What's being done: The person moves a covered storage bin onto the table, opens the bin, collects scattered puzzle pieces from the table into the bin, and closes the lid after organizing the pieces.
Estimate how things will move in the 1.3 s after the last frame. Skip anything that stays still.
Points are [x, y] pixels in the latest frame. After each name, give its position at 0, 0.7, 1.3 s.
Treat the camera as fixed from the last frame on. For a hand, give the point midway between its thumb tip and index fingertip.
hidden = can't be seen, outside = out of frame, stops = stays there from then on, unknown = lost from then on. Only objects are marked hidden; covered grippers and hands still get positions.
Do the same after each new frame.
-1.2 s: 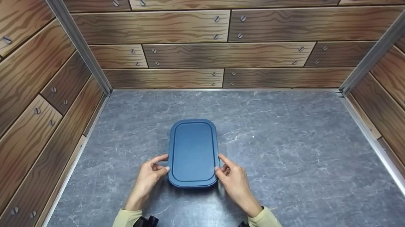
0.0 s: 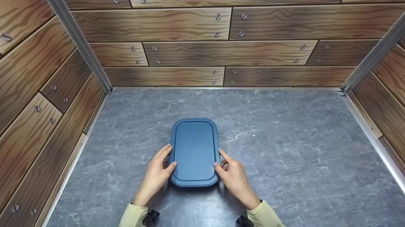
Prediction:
left hand: [181, 156] [198, 147] unknown
right hand: [223, 157] [206, 145] unknown

